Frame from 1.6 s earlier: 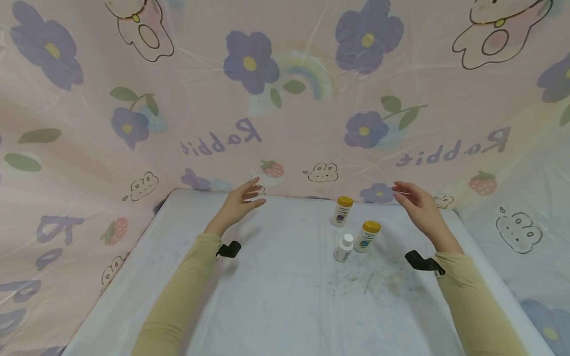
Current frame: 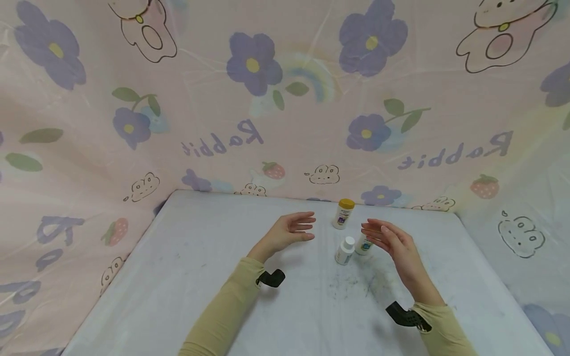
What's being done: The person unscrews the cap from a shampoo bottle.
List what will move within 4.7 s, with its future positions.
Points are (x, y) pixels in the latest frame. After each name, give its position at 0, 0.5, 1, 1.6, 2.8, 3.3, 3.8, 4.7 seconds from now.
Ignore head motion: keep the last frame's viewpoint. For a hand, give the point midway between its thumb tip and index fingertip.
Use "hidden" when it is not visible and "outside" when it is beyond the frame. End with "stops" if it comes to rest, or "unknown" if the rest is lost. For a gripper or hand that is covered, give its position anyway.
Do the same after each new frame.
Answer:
small white shampoo bottle: (344, 252) (344, 252) (344, 252) (343, 251) (336, 250) (326, 249) (320, 244) (319, 243)
white bottle cap: (349, 240) (349, 240) (349, 240) (349, 241) (341, 241) (332, 238) (327, 233) (327, 233)
left hand: (317, 226) (329, 237) (341, 248) (350, 252) (343, 252) (331, 249) (326, 245) (324, 243)
right hand: (379, 224) (374, 231) (361, 239) (352, 243) (341, 240) (333, 238) (329, 235) (327, 233)

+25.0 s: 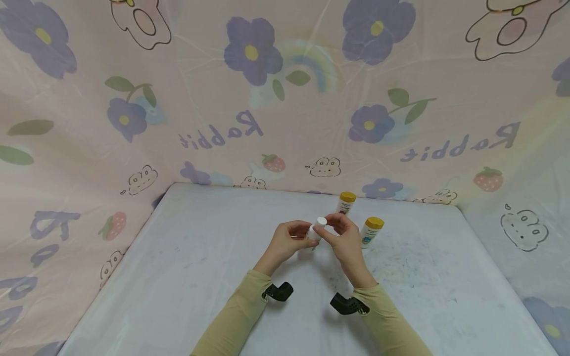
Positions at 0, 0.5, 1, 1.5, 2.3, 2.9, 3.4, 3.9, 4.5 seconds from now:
small white shampoo bottle: (313, 234) (313, 235) (314, 236) (314, 236) (308, 234) (298, 228) (288, 222) (282, 214) (277, 210)
white bottle cap: (322, 222) (321, 222) (322, 222) (323, 220) (323, 218) (325, 218) (317, 219) (312, 217) (302, 216)
left hand: (318, 235) (319, 236) (319, 237) (318, 238) (312, 235) (302, 230) (291, 222) (286, 214) (280, 209)
right hand: (323, 224) (322, 224) (323, 223) (323, 220) (326, 219) (323, 218) (318, 218) (312, 218) (302, 216)

